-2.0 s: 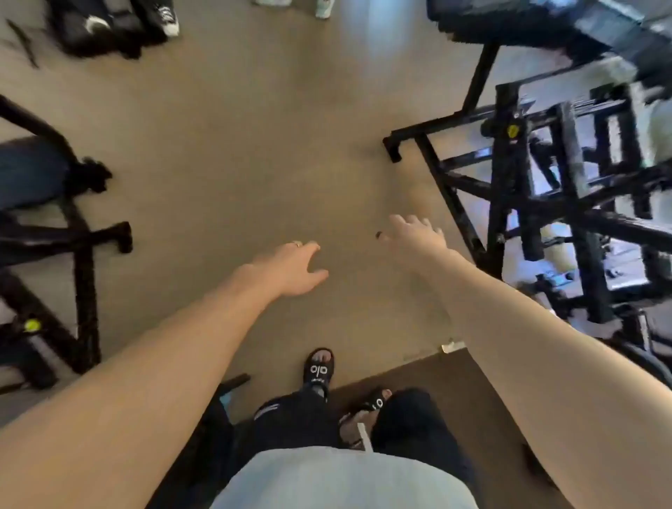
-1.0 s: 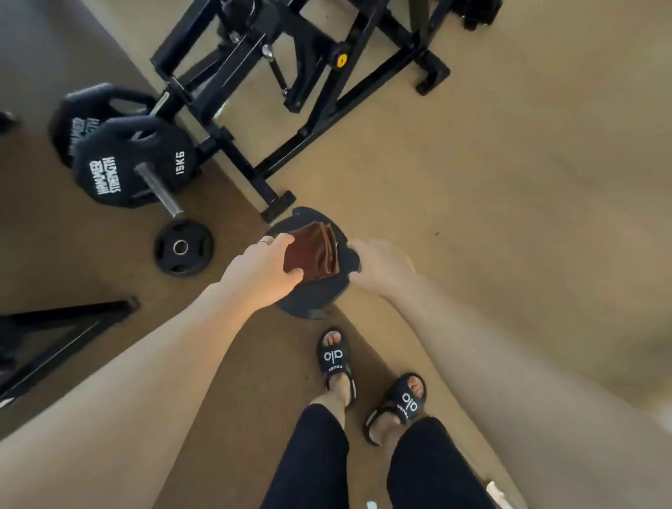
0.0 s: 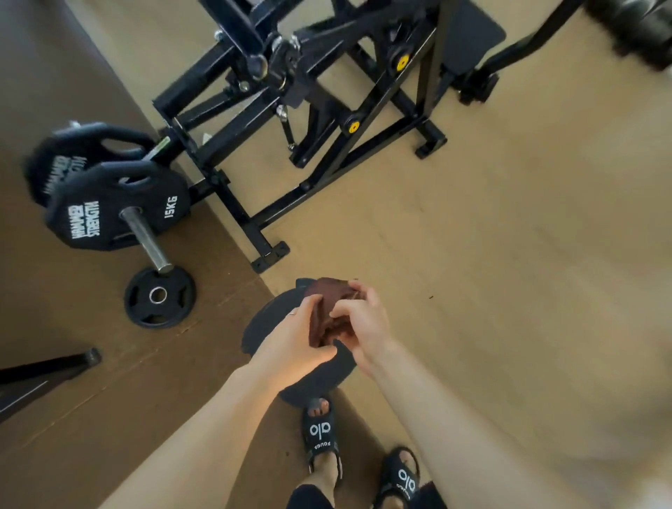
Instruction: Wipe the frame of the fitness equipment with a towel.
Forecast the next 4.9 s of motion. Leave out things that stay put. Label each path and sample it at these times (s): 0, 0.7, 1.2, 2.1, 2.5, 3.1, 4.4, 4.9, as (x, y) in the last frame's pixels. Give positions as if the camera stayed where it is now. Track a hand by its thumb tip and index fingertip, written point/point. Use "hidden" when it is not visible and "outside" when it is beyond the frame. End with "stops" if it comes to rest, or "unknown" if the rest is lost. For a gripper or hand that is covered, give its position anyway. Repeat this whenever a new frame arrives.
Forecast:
brown towel: (332, 307) (485, 189) (446, 65) (317, 116) (319, 125) (335, 117) (419, 73) (377, 102)
left hand: (338, 344)/(324, 293) (554, 153)/(559, 106) (389, 17)/(366, 13) (268, 33)/(280, 58) (267, 36)/(276, 59) (264, 41)/(275, 60) outside/(357, 18) outside/(357, 16)
right hand: (331, 314)/(343, 286) (569, 118)/(548, 137) outside (316, 64)/(294, 19) (302, 60)/(296, 46) (294, 73)/(288, 57) (425, 27)/(420, 4) (380, 32)/(377, 28)

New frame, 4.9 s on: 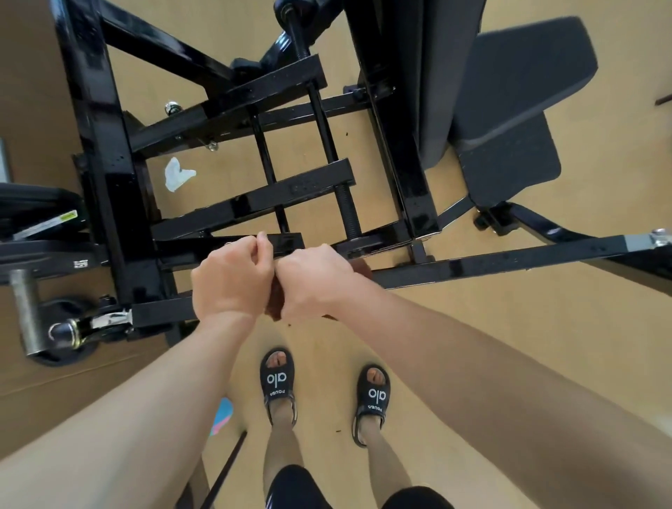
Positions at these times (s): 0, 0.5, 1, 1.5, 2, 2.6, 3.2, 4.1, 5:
brown towel: (315, 285) (445, 269) (312, 286) (424, 269) (427, 270) (452, 268) (544, 255) (442, 269) (517, 258)
left hand: (259, 234)/(258, 272) (255, 234)/(256, 273) (253, 232)/(255, 270) (255, 234)/(257, 273) (292, 232)/(281, 264) (392, 230)/(373, 266) (387, 230)/(370, 269) (385, 231)/(373, 267) (379, 233)/(370, 270)
right hand: (279, 307)/(285, 291) (418, 295)/(420, 260) (275, 311)/(283, 282) (379, 291)/(385, 268) (402, 295)/(404, 269) (410, 287)/(418, 268) (491, 273)/(500, 252) (393, 288)/(397, 261) (495, 243)/(489, 254)

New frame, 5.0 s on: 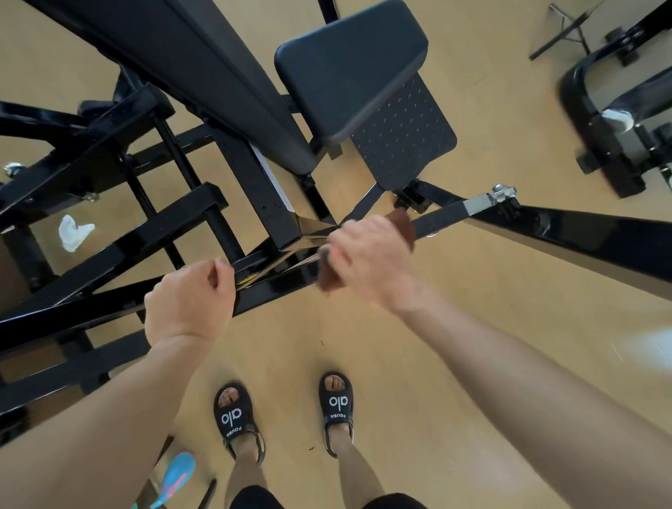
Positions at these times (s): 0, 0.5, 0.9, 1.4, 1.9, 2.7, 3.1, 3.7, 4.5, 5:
brown towel: (365, 249) (339, 258) (432, 222) (385, 233) (420, 224) (432, 219) (414, 229) (388, 236) (411, 228) (422, 229)
left hand: (216, 259)/(214, 301) (218, 258)/(216, 301) (216, 259)/(215, 302) (231, 258)/(221, 302) (245, 255)/(229, 301) (244, 263)/(230, 303) (276, 242)/(262, 282) (320, 254)/(306, 268) (314, 234)/(301, 272) (311, 231)/(298, 271)
right hand: (335, 240)/(344, 250) (286, 257)/(296, 263) (407, 205)/(410, 217) (352, 233)/(355, 225) (392, 219)/(394, 207) (406, 216)/(424, 199) (381, 216)/(392, 206) (351, 233)/(357, 222) (374, 224)/(375, 220) (392, 214)/(390, 214)

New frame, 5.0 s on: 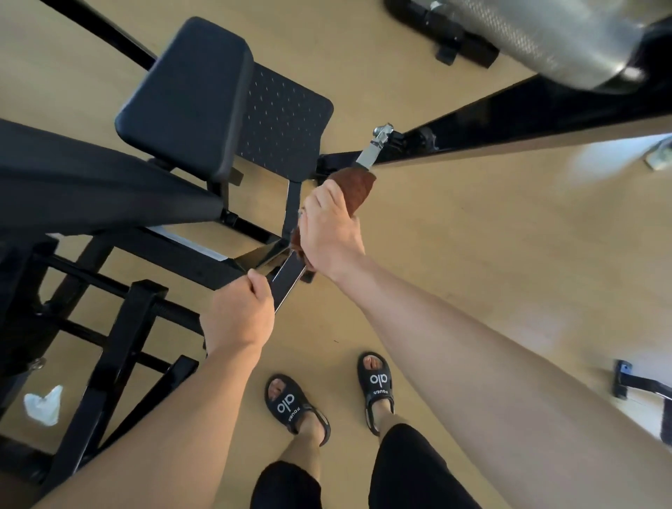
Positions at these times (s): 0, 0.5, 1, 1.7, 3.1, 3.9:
brown towel: (338, 205) (454, 274) outside outside (631, 86) (575, 103)
left hand: (249, 267)/(261, 306) (282, 236)/(277, 264) unknown
right hand: (306, 209)/(306, 209) (474, 251)/(448, 250) outside (612, 27)/outside (610, 48)/(561, 52) (554, 47)/(507, 68)

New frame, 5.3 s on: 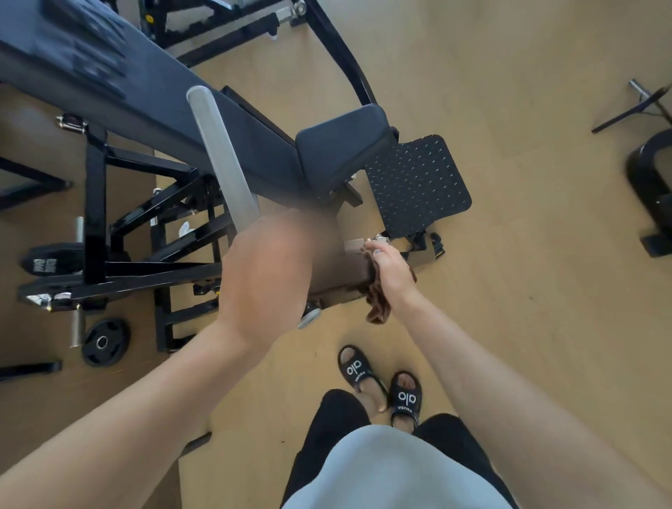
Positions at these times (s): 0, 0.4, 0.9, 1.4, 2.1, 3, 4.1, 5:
brown towel: (382, 283) (383, 284) (412, 274) (418, 269) (422, 267) (426, 252) (434, 268) (433, 265)
left hand: (297, 213)/(298, 256) (343, 260)/(341, 241) (398, 260)/(370, 254) (395, 267)/(383, 250) (424, 261)/(404, 243) (419, 270)/(400, 256) (434, 263)/(414, 256) (435, 261)/(417, 256)
right hand: (377, 250)/(360, 247) (349, 253)/(344, 246) (401, 254)/(393, 248) (399, 255)/(388, 248) (419, 248)/(408, 246) (421, 255)/(404, 242) (427, 248)/(418, 252) (423, 247)/(413, 249)

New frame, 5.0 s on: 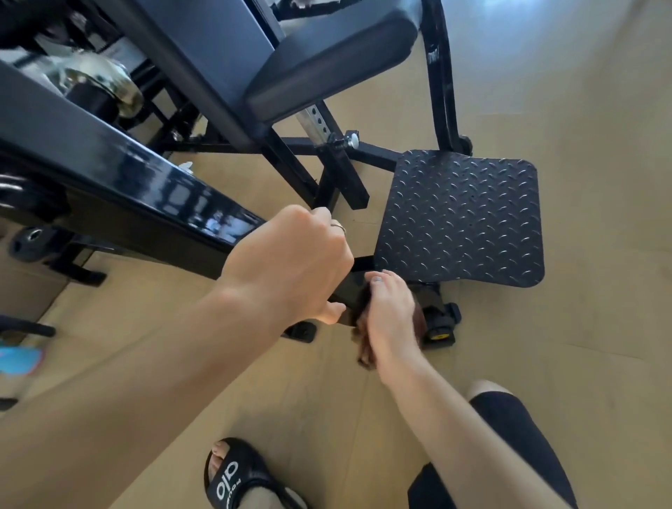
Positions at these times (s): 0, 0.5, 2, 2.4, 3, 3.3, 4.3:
brown towel: (380, 327) (415, 317) hidden hidden (273, 324) (276, 316) (320, 262)
right hand: (376, 278)/(357, 274) (421, 281)/(410, 276) unknown

